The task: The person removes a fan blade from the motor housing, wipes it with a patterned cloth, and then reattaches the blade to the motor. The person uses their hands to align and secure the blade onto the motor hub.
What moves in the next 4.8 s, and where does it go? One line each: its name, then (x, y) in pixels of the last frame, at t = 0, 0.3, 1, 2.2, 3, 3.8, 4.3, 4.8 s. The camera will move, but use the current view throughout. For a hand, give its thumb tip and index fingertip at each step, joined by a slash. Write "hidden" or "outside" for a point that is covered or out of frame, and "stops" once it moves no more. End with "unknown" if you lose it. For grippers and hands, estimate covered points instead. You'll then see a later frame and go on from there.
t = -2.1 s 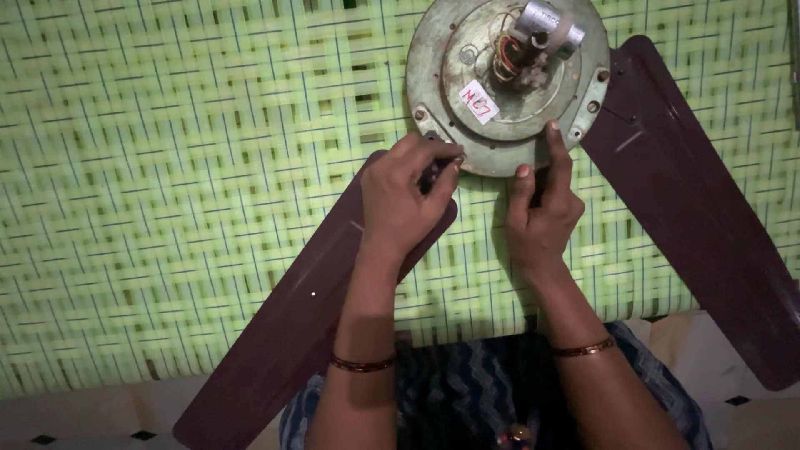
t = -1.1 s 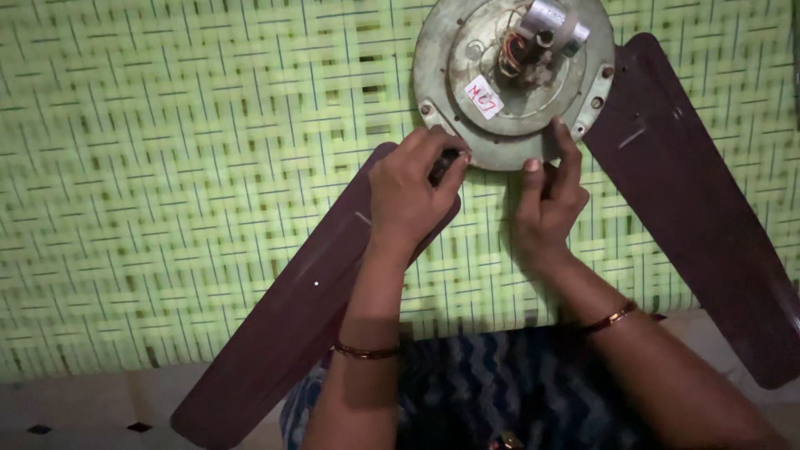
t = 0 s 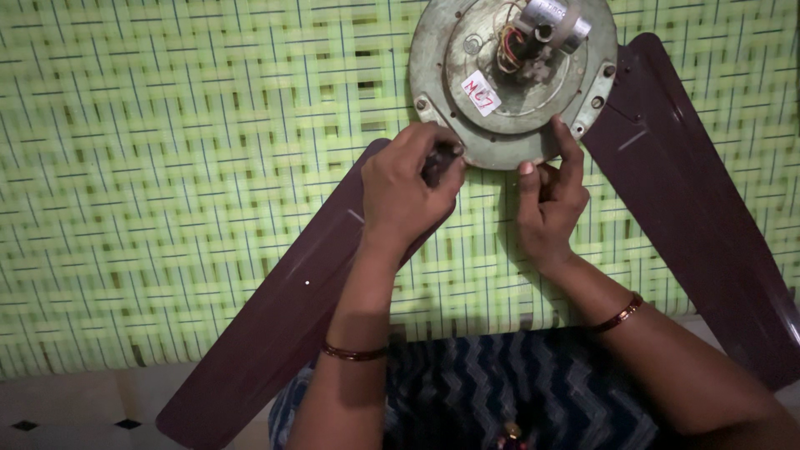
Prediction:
maroon fan blade: (301, 295) (301, 295) (301, 295) (304, 299) (273, 293) (287, 287) stops
small black-handled screwdriver: (431, 169) (431, 171) (421, 162) hidden hidden (460, 209) (429, 173) (381, 171)
left hand: (463, 158)/(451, 142) (461, 157)/(456, 143) (463, 145)/(449, 136) (429, 223)/(352, 157) (336, 173)/(274, 131) (467, 151)/(506, 158) (449, 148)/(482, 151) (423, 138)/(426, 123)
right hand: (528, 163)/(560, 120) (527, 166)/(559, 124) (529, 167)/(564, 121) (529, 160)/(518, 192) (518, 175)/(520, 180) (511, 202)/(480, 188) (527, 200)/(517, 185) (596, 124)/(664, 76)

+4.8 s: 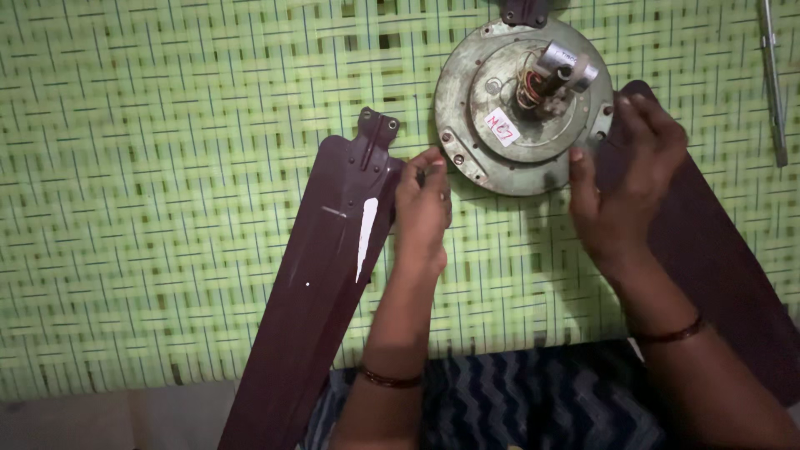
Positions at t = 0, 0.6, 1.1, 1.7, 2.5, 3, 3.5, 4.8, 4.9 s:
maroon fan blade: (311, 297) (311, 297) (311, 297) (311, 297) (317, 298) (312, 299) (332, 313) (245, 4) outside
orange patterned cloth: hidden hidden hidden (341, 79) (554, 188) (544, 252) (509, 276) (496, 272) (495, 274)
small black-handled screwdriver: (406, 189) (356, 184) (279, 199) hidden hidden hidden hidden hidden hidden
left hand: (441, 164)/(442, 154) (372, 158)/(375, 147) (297, 161)/(279, 143) (362, 190)/(338, 153) (382, 194)/(307, 177) (384, 200)/(321, 182) (391, 211)/(369, 214) outside outside
right hand: (576, 148)/(619, 109) outside unknown

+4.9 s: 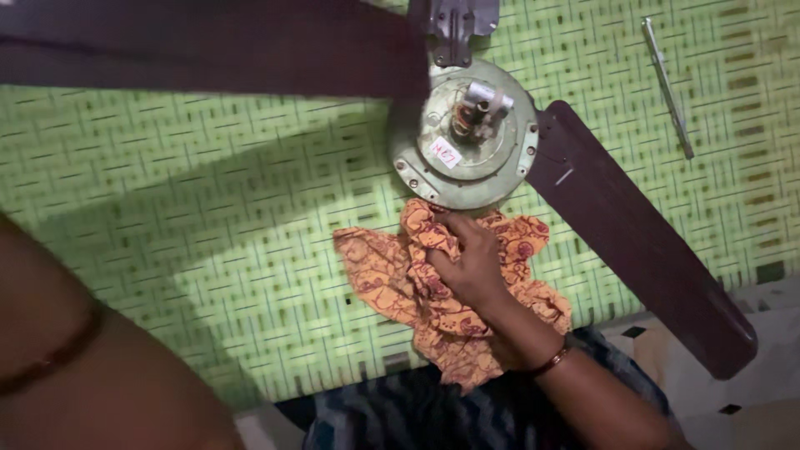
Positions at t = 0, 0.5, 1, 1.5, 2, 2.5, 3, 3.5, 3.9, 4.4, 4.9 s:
maroon fan blade: (188, 37) (314, 155) (322, 160) (309, 167) (323, 156) (304, 171) (207, 227) (206, 205) (202, 203) (189, 193) (250, 230)
orange patterned cloth: (450, 288) (446, 289) (410, 303) (314, 263) (346, 266) (370, 251) (378, 223) (365, 222) (337, 248) (322, 247) (333, 272)
left hand: outside (226, 246)/(234, 244) (252, 276)/(210, 247) (219, 299)/(186, 247) (258, 287)/(238, 255) (237, 299)/(214, 277) (139, 387)/(72, 353) (156, 373)/(97, 347) (166, 372)/(75, 340) (154, 356)/(107, 318) (234, 332)/(176, 290)
right hand: (435, 250)/(439, 219) (446, 255)/(455, 226) (443, 255)/(456, 212) (186, 308)/(143, 273) (292, 193)/(251, 167) (367, 95)/(346, 50) (390, 66)/(390, 29) (350, 60)/(336, 12) (290, 140)/(256, 104) (229, 251)/(207, 240) (290, 200)/(274, 175)

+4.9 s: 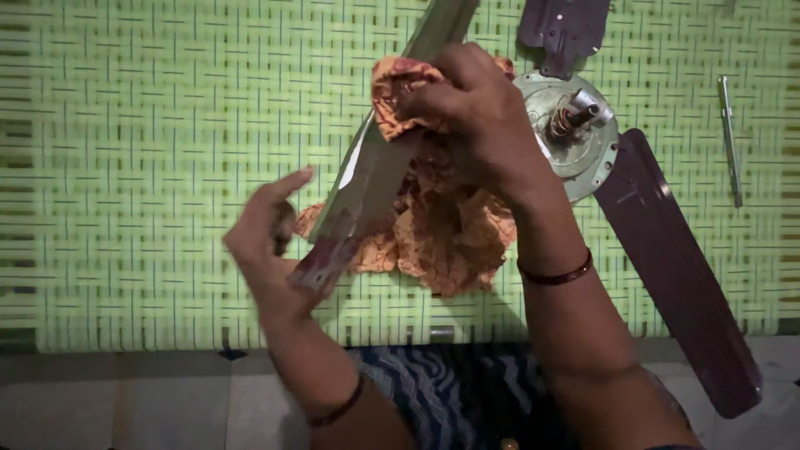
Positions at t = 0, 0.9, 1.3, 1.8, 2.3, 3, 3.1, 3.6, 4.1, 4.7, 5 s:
maroon fan blade: (385, 144) (357, 93) (333, 107) (344, 92) (315, 78) (412, 77) (417, 72) (395, 57) (449, 33) stops
orange patterned cloth: (431, 206) (406, 175) (422, 198) (422, 183) (416, 197) (430, 284) (430, 283) (429, 278) (427, 275) (397, 204) (359, 133)
small black-handled screwdriver: hidden hidden hidden hidden hidden hidden hidden (310, 193) (320, 191) (342, 190) (335, 186)
left hand: (345, 231)/(296, 187) (238, 212)/(237, 169) (228, 211)/(226, 190) (222, 205)/(224, 175) (182, 221)/(193, 183) (307, 169)/(330, 165) (319, 172)/(337, 180) (328, 174)/(316, 167) (341, 162)/(330, 158) (374, 159)/(369, 148) (357, 159)/(369, 142)
right hand: (409, 135)/(413, 104) (297, 185)/(289, 150) (444, 36)/(445, 12) (350, 138)/(348, 105) (440, 47)/(455, 23) (423, 183)/(438, 164) (427, 179)/(443, 161) (423, 171)/(442, 152) (437, 294)/(428, 197) (434, 175)/(458, 120) (391, 122)/(420, 84)

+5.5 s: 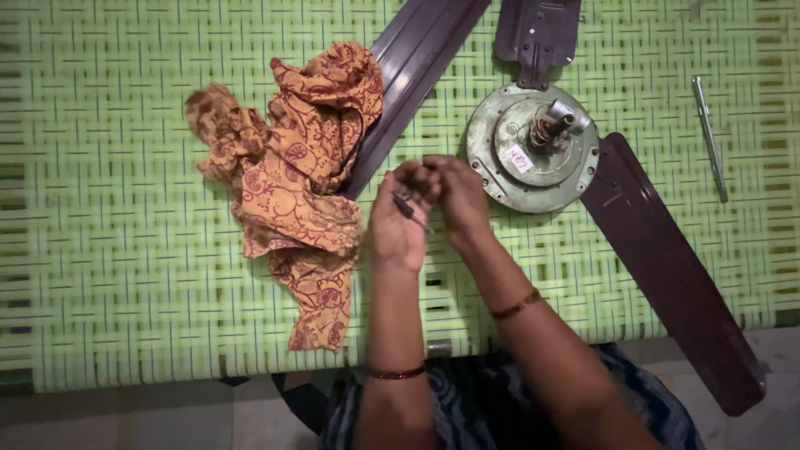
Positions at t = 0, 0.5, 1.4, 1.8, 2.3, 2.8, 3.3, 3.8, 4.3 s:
maroon fan blade: (406, 69) (406, 69) (406, 69) (437, 62) (418, 56) (424, 109) (429, 152) (432, 141) (432, 141)
orange patterned cloth: (290, 175) (290, 175) (290, 175) (294, 172) (283, 166) (195, 226) (205, 225) stops
small black-handled screwdriver: (408, 210) (437, 210) hidden hidden (345, 203) (382, 213) (419, 223) (454, 232) (460, 239)
left hand: (386, 173)/(413, 166) (427, 179)/(452, 157) (450, 194)/(460, 185) (317, 192)/(368, 187) (311, 173)/(336, 154) (251, 207)/(234, 223) (285, 199)/(268, 186) (462, 200)/(479, 181) (466, 208)/(488, 197)
right hand: (438, 161)/(426, 161) (459, 171)/(436, 171) (522, 238)/(512, 231) (486, 204)/(473, 211) (375, 146)/(376, 158) (429, 193)/(436, 207) (458, 224)/(467, 235) (518, 218)/(509, 210) (507, 221)/(487, 200)

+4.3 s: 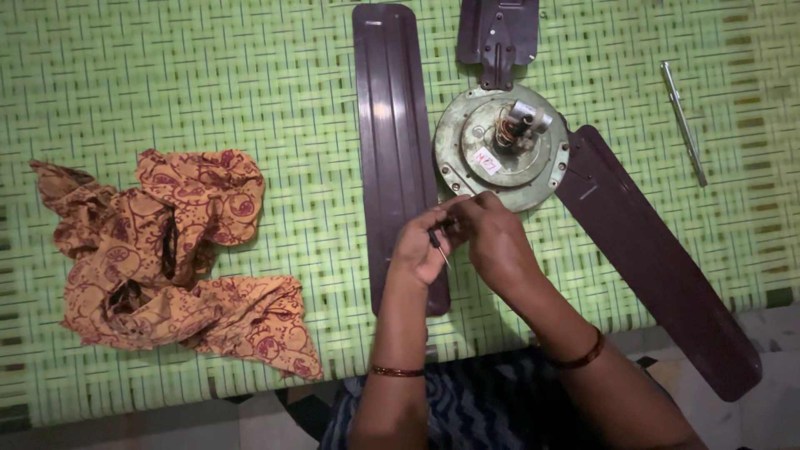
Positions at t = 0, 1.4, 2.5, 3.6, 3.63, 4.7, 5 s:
round metal fan motor housing: (501, 150) (510, 186) (528, 198) (543, 206) (544, 205) (543, 196) (548, 192)
maroon fan blade: (499, 19) (472, 27) (292, 167) (310, 178) (309, 182) (318, 264) (321, 262)
small black-handled screwdriver: (438, 244) hidden hidden hidden hidden (401, 204) (435, 233)
left hand: (442, 213)/(463, 200) (396, 187)/(404, 180) (374, 187)/(357, 176) (407, 198)/(387, 180) (407, 198)/(387, 181) (422, 209)/(413, 198) (439, 195)/(465, 198)
right hand: (477, 227)/(455, 207) (521, 174)/(530, 152) (543, 211)/(515, 191) (434, 204)/(449, 165) (436, 207)/(449, 167) (497, 239)/(489, 217) (511, 225)/(505, 213)

